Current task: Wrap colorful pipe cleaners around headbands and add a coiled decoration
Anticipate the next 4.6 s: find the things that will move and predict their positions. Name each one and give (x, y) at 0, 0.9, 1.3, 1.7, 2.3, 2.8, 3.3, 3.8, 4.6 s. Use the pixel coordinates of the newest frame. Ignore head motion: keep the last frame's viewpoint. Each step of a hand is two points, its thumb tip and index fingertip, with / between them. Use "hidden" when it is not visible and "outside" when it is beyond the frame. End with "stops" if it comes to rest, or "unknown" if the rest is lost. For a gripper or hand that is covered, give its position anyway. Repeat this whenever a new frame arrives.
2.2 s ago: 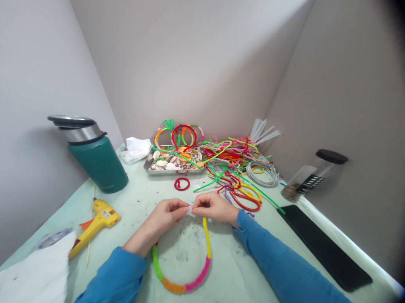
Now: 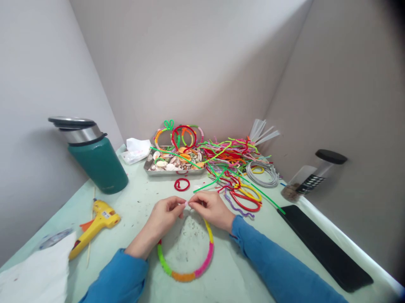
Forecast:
multicolored pipe-cleaner-wrapped headband: (184, 278) (185, 277) (185, 278) (184, 280) (183, 286) (183, 287) (162, 207) (178, 182) (184, 167)
left hand: (189, 204)/(188, 205) (190, 202)/(186, 202) (190, 204)/(183, 205) (190, 206)/(184, 207) (192, 208)/(186, 209) (191, 206)/(186, 207) (172, 192)/(171, 193) (174, 189)/(176, 191) (176, 194)/(175, 193)
right hand: (191, 205)/(190, 207) (188, 203)/(190, 209) (188, 204)/(189, 209) (188, 204)/(190, 211) (189, 208)/(189, 210) (191, 209)/(188, 212) (200, 188)/(202, 193) (199, 188)/(198, 192) (205, 183)/(205, 176)

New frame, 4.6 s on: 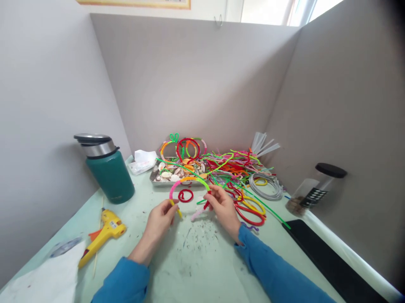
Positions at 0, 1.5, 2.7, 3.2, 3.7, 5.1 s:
multicolored pipe-cleaner-wrapped headband: (188, 178) (186, 176) (188, 190) (189, 203) (189, 204) (194, 215)
green pipe cleaner: (202, 201) (202, 201) (202, 201) (202, 201) (202, 201) (216, 195)
left hand: (180, 205)/(179, 204) (185, 208)/(182, 211) (181, 202)/(182, 204) (185, 207)/(185, 207) (185, 208)/(184, 213) (190, 215)/(189, 220)
right hand: (208, 195)/(208, 188) (202, 200)/(200, 196) (208, 194)/(203, 193) (199, 205)/(195, 208) (199, 206)/(195, 210) (219, 193)/(214, 192)

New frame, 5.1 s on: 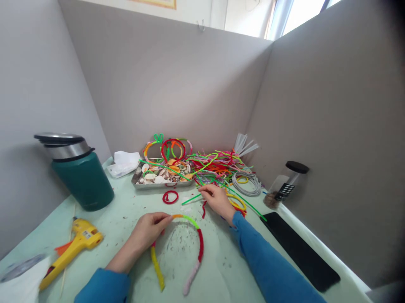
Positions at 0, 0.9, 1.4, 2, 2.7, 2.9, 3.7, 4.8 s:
multicolored pipe-cleaner-wrapped headband: (178, 216) (178, 219) (177, 218) (174, 219) (180, 224) (179, 225) (183, 224) (176, 215)
green pipe cleaner: (200, 194) (202, 195) (201, 195) (194, 199) (196, 196) (196, 195) (213, 181) (211, 185)
left hand: (174, 216)/(173, 222) (173, 219)/(173, 225) (172, 220)/(173, 222) (171, 211)/(171, 219) (174, 227)/(175, 229) (174, 226)/(174, 230) (178, 224)/(178, 226) (173, 217)/(173, 219)
right hand: (203, 193)/(199, 192) (206, 202)/(204, 203) (195, 202)/(195, 211) (185, 216)/(183, 217) (183, 214)/(181, 212) (184, 213)/(181, 210) (212, 185)/(214, 174) (182, 217)/(179, 218)

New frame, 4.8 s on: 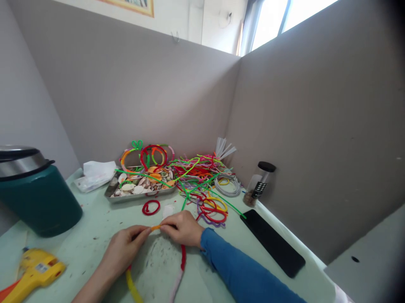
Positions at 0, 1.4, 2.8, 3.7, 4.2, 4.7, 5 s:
multicolored pipe-cleaner-wrapped headband: (156, 227) (156, 230) (157, 233) (155, 238) stops
yellow pipe cleaner: hidden hidden (206, 161) (138, 214) (131, 260) (125, 267) (130, 256)
left hand: (153, 229)/(153, 232) (156, 231)/(157, 232) (155, 233)/(160, 234) (140, 215)/(144, 228) (156, 228)/(155, 224) (150, 221)/(150, 230) (145, 220)/(148, 222)
right hand: (163, 228)/(160, 230) (161, 228)/(160, 227) (210, 152)/(210, 154) (156, 215)/(153, 219) (151, 227)/(154, 235) (155, 229)/(154, 237) (162, 219)/(161, 225)

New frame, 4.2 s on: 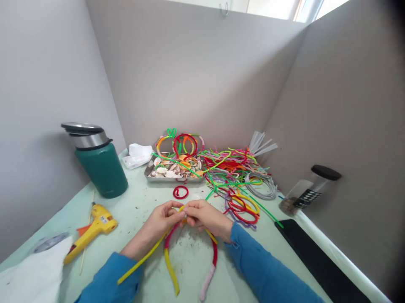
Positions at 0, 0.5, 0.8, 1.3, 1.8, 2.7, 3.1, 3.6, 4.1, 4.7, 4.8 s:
yellow pipe cleaner: (166, 233) (161, 238) (165, 230) (162, 226) (162, 227) (155, 249) (156, 246) (156, 247) (157, 248) (157, 252) (157, 252)
left hand: (188, 211)/(186, 208) (182, 204)/(181, 212) (179, 202)/(179, 205) (176, 200)/(176, 207) (175, 199)/(174, 207) (181, 209)/(182, 212) (181, 208)/(181, 211) (181, 207)/(180, 211) (181, 209)/(181, 212) (184, 211)/(186, 214) (184, 212)/(187, 214)
right hand: (184, 210)/(186, 217) (187, 213)/(185, 219) (193, 205)/(191, 210) (195, 207)/(193, 213) (196, 207)/(199, 210) (193, 217)/(194, 220) (195, 218)/(195, 218) (193, 218)/(195, 219) (192, 217)/(192, 218) (191, 204)/(192, 204) (190, 202)/(191, 201)

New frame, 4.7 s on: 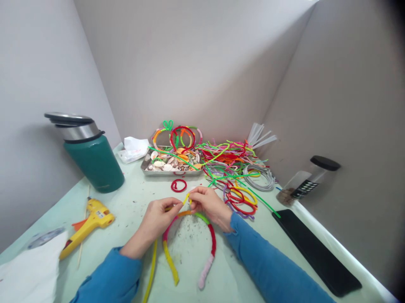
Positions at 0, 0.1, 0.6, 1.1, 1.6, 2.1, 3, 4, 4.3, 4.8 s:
right hand: (189, 196)/(190, 196) (188, 195)/(189, 194) (185, 197)/(185, 197) (187, 193)/(188, 195) (188, 195)/(185, 198) (184, 197)/(186, 203) (183, 212)/(188, 215) (182, 210)/(183, 214) (183, 204)/(186, 210) (182, 199)/(182, 206)

